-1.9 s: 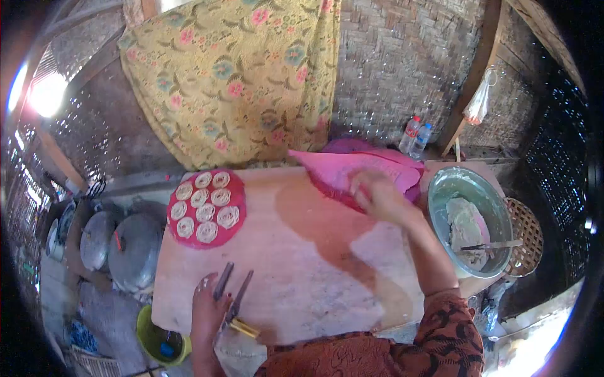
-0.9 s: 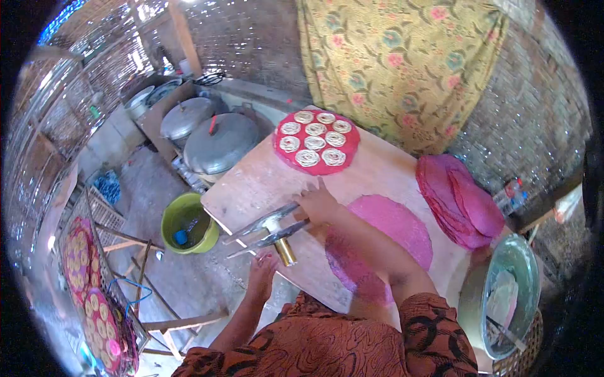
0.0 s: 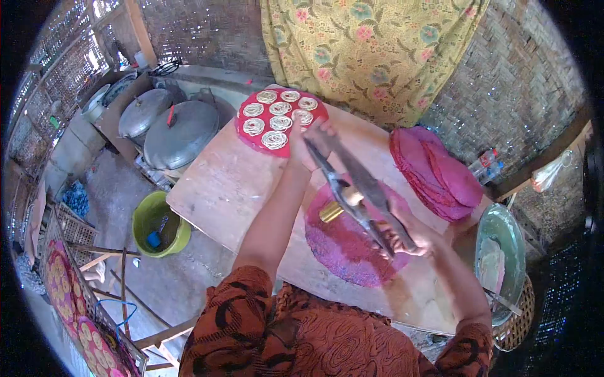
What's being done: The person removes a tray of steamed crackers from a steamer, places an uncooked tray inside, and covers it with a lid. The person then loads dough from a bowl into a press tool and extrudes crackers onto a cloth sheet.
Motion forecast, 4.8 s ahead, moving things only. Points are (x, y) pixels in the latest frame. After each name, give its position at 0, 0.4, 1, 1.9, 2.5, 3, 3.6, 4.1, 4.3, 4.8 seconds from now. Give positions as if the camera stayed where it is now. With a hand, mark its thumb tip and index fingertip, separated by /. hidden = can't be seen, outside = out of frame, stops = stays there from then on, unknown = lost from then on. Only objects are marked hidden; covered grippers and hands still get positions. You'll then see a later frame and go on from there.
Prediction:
wooden press half with brass barrel: (342, 203) (326, 195) (327, 206) (343, 184) (347, 174) (343, 182) (365, 168) (370, 158) (363, 163) (380, 164)
wooden press half with white plunger: (361, 187) (338, 179) (339, 190) (352, 170) (354, 159) (346, 169) (372, 156) (375, 147) (371, 152) (387, 152)
left hand: (295, 114)/(318, 125) (274, 127)/(288, 136) (272, 127)/(283, 138) (288, 125)/(297, 134) (289, 114)/(297, 125) (286, 127)/(294, 138) (312, 113)/(322, 122) (318, 103)/(326, 114) (312, 106)/(321, 117) (338, 107)/(349, 113)
right hand: (397, 204)/(371, 230) (367, 192)/(365, 226) (372, 200)/(369, 233) (378, 173)/(379, 202) (382, 164)/(390, 195) (370, 175)/(379, 200) (395, 160)/(401, 188) (401, 153)/(406, 181) (398, 156)/(404, 184) (412, 162)/(416, 188)

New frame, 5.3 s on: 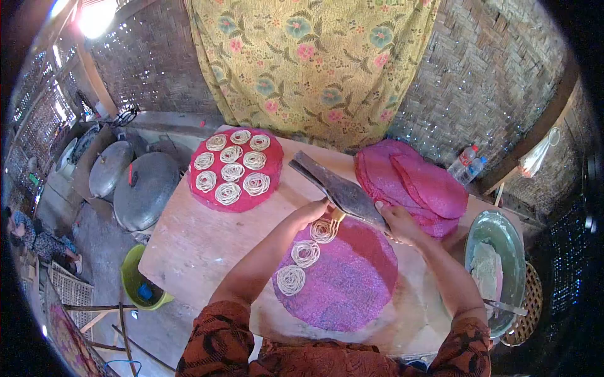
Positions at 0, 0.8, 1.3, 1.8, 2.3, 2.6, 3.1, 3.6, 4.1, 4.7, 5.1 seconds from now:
wooden press half with brass barrel: (338, 207) (364, 202) (379, 252) (328, 320) outside outside outside hidden (333, 369) outside (480, 310)
wooden press half with white plunger: (349, 196) (375, 192) (406, 241) (353, 308) outside outside hidden outside (393, 318) (369, 357) (451, 333)
wooden-handled knife: (504, 306) (504, 306) (504, 306) (504, 306) (504, 306) (504, 306) (504, 306) (504, 306) (509, 302) (494, 296) (508, 314)
left hand: (330, 195)/(337, 211) (312, 234)/(315, 219) (182, 302)/(158, 295) (236, 347)/(239, 330) outside outside outside unknown
right hand: (379, 203)/(385, 229) (405, 209)/(400, 233) (424, 278)/(395, 298) (385, 342)/(357, 355) outside outside outside (478, 361)/(474, 356) (521, 304)/(519, 298) (503, 291)/(502, 291) (513, 319)/(510, 316)

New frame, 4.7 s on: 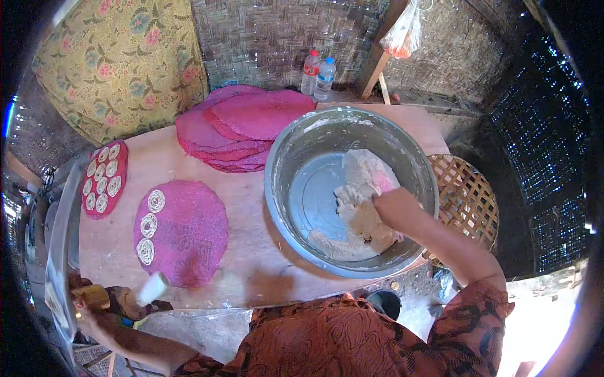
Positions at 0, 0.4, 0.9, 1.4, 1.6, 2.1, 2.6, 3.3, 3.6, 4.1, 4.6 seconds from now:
wooden press half with brass barrel: (68, 297) (130, 248) (358, 225) (350, 162) (374, 174) (356, 118) (372, 117) (383, 177) (337, 121) (384, 111) (367, 96)
wooden press half with white plunger: (137, 298) (151, 275) (204, 205) (207, 187) (228, 166) (287, 189) (300, 189) (247, 172) (255, 165) (293, 164) (233, 133)
wooden-handled knife: (368, 215) (393, 237) (438, 224) (426, 221) (424, 200) (454, 177) (458, 174) (414, 185) (435, 163) (391, 165) (394, 185)
left hand: (77, 297)/(65, 278) (134, 237)/(120, 213) (366, 216)/(369, 186) (370, 175)/(367, 140) (374, 144)/(378, 129) (392, 143)/(384, 98) (403, 133)/(405, 97) (385, 186)/(389, 150) (352, 119)/(353, 105) (403, 127)/(397, 95) (363, 61)/(373, 63)
right hand: (382, 206)/(382, 206) (408, 246)/(404, 242) (499, 263)/(482, 251) (474, 290)/(487, 264) (489, 273)/(493, 248) (517, 270)/(530, 242) (527, 269)/(536, 243) (475, 250)/(478, 226) (495, 236)/(500, 215) (432, 237)/(439, 210) (431, 254)/(431, 232)

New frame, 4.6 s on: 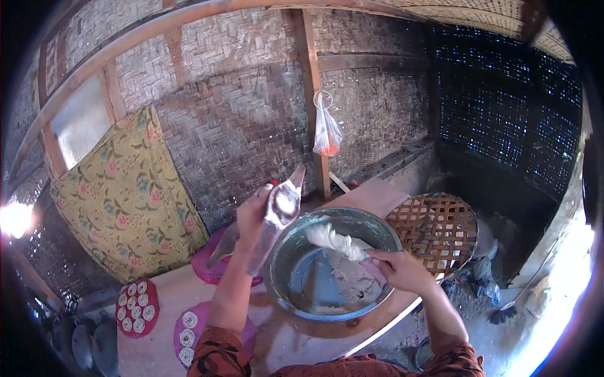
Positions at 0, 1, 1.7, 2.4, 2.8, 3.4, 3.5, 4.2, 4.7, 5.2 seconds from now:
wooden press half with brass barrel: (281, 207) (246, 321) (185, 350) (167, 344) (173, 338) (172, 339) (174, 340) (170, 342) (169, 353) (180, 354)
wooden press half with white plunger: (228, 245) (292, 267) (208, 311) (191, 308) (197, 297) (195, 300) (191, 304) (163, 323) (191, 328) (179, 336)
wooden-handled knife: (347, 247) (365, 289) stops
left hand: (271, 193)/(278, 190) (237, 310)/(234, 299) (180, 341)/(179, 332) (163, 335)/(164, 331) (169, 329)/(169, 324) (169, 334)/(169, 324) (170, 334)/(170, 324) (184, 359)/(185, 340) (162, 362)/(156, 330) (142, 320)/(150, 315)
right hand: (374, 270)/(369, 257) (318, 268)/(303, 300) (224, 314)/(226, 335) (204, 311)/(212, 337) (211, 304)/(208, 325) (207, 307)/(205, 321) (202, 310)/(203, 325) (173, 339)/(175, 320) (210, 354)/(215, 372) (193, 344)/(208, 361)

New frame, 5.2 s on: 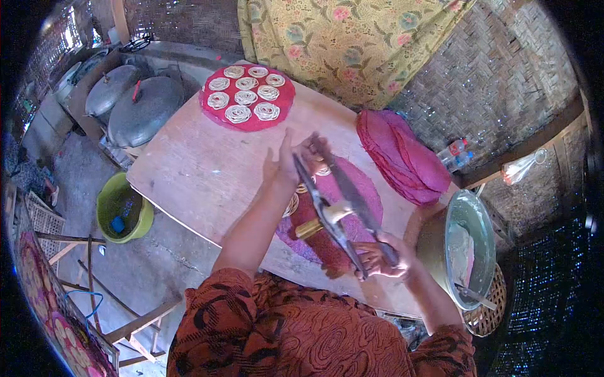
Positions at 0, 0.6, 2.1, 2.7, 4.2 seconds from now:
wooden press half with brass barrel: (323, 217) (318, 215) (329, 182) (333, 184) (360, 162)
wooden press half with white plunger: (354, 200) (342, 198) (345, 168) (348, 171) (371, 150)
left hand: (290, 126)/(318, 133) (264, 122)/(287, 128) (282, 106)/(296, 114) (281, 103)/(295, 112) (309, 95)/(322, 105)
right hand: (383, 233)/(349, 250) (376, 235)/(364, 255) (373, 192)/(367, 216) (377, 197)/(373, 217) (397, 163)/(396, 188)

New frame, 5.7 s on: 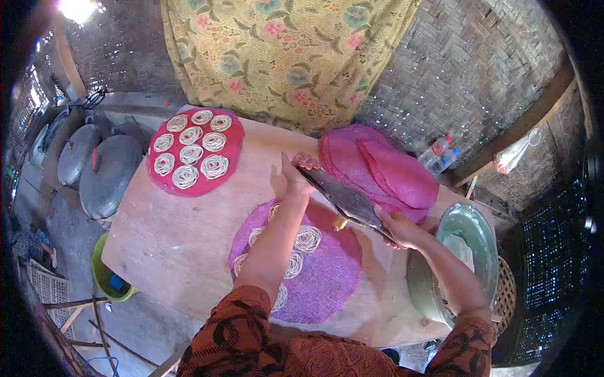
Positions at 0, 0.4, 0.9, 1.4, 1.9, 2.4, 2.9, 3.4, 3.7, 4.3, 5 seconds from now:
wooden press half with brass barrel: (342, 216) (356, 220) (355, 221) (335, 232) (305, 331) (362, 313) (297, 319) (407, 343) (328, 343) (340, 278) (422, 284)
wooden press half with white plunger: (349, 202) (364, 205) (361, 209) (340, 215) (318, 313) outside (469, 344) (491, 312) (378, 339) (357, 340) (427, 332)
left hand: (282, 149)/(297, 159) (290, 147)/(304, 158) (292, 153)/(303, 165) (259, 165)/(277, 172) (362, 324)/(374, 305) (365, 350)/(380, 334) (323, 322)/(327, 309) (415, 344)/(422, 319) (338, 337)/(337, 323) (345, 277)/(345, 281) (432, 280)/(425, 280)
right hand: (378, 207)/(385, 237) (393, 213)/(397, 242) (388, 217)/(393, 241) (377, 218)/(381, 245) (380, 308)/(388, 294) outside (527, 310)/(541, 293) (514, 304)/(512, 300) (393, 333)/(396, 325) (420, 341)/(416, 337) (467, 339)/(468, 342)

